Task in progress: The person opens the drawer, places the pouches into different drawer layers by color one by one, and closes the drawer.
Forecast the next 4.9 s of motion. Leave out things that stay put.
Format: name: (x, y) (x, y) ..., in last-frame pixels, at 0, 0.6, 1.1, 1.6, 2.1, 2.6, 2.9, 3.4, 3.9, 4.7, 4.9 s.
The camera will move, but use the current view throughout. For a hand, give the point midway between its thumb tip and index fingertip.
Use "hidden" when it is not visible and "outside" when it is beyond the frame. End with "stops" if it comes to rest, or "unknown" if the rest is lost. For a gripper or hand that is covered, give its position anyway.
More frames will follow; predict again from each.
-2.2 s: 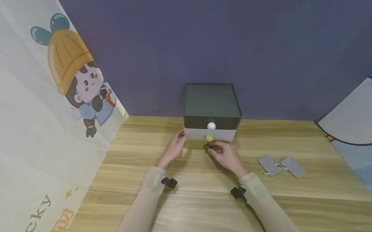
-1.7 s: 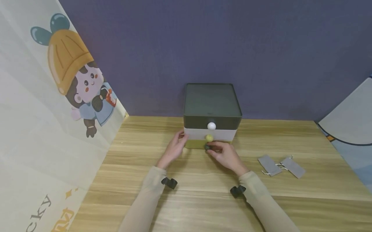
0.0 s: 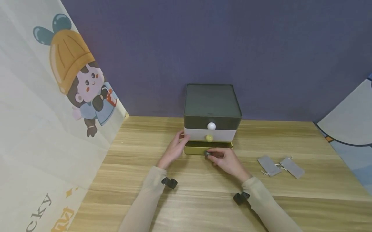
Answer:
yellow drawer with dark knob: (205, 148) (206, 149) (208, 150) (208, 151) (208, 152) (209, 153) (209, 154) (209, 156) stops
right hand: (209, 156) (209, 158) (210, 162) (210, 162) (210, 164) (210, 167) (210, 169) (211, 175) (210, 175) (221, 180) (224, 180)

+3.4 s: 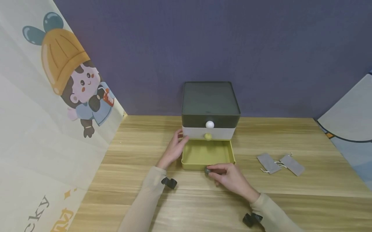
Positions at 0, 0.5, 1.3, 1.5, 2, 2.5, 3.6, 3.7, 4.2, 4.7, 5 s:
right hand: (210, 174) (209, 174) (220, 179) (223, 179) (234, 176) (239, 174) (271, 167) (272, 168) (272, 170) (272, 172) (272, 174)

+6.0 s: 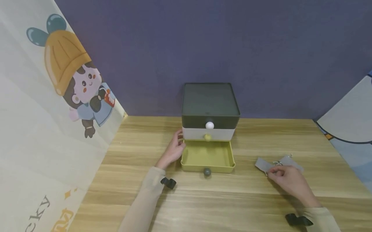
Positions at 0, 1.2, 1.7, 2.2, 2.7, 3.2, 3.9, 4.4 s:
gray drawstring pouch: (265, 166) (253, 161) (242, 156) (231, 155) (224, 155) (217, 154) (212, 152) (208, 155)
right hand: (271, 175) (260, 170) (250, 166) (239, 166) (231, 165) (225, 164) (219, 161) (218, 161)

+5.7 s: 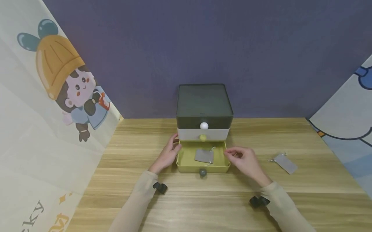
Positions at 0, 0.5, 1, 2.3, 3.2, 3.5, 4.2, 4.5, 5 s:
right hand: (228, 155) (233, 158) (242, 160) (266, 162) (285, 164) (290, 166) (296, 168) stops

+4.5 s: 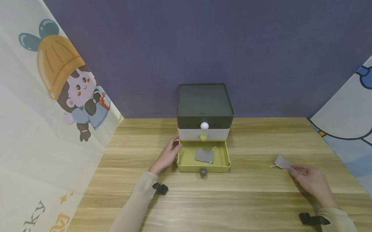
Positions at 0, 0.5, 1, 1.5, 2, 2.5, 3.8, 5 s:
gray drawstring pouch: (285, 164) (284, 164) (280, 163) (281, 160) (276, 159) (271, 159) (258, 161) (246, 161)
right hand: (296, 168) (295, 168) (292, 167) (295, 164) (289, 162) (284, 163) (270, 164) (260, 164)

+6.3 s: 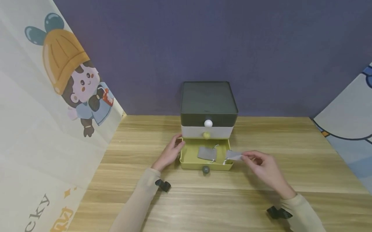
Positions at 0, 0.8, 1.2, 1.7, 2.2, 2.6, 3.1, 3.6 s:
gray drawstring pouch: (235, 155) (225, 153) (221, 152) (217, 151) (212, 152) (208, 149) stops
right hand: (245, 158) (236, 156) (232, 155) (226, 154) (222, 154) (218, 152) (216, 151) (219, 152)

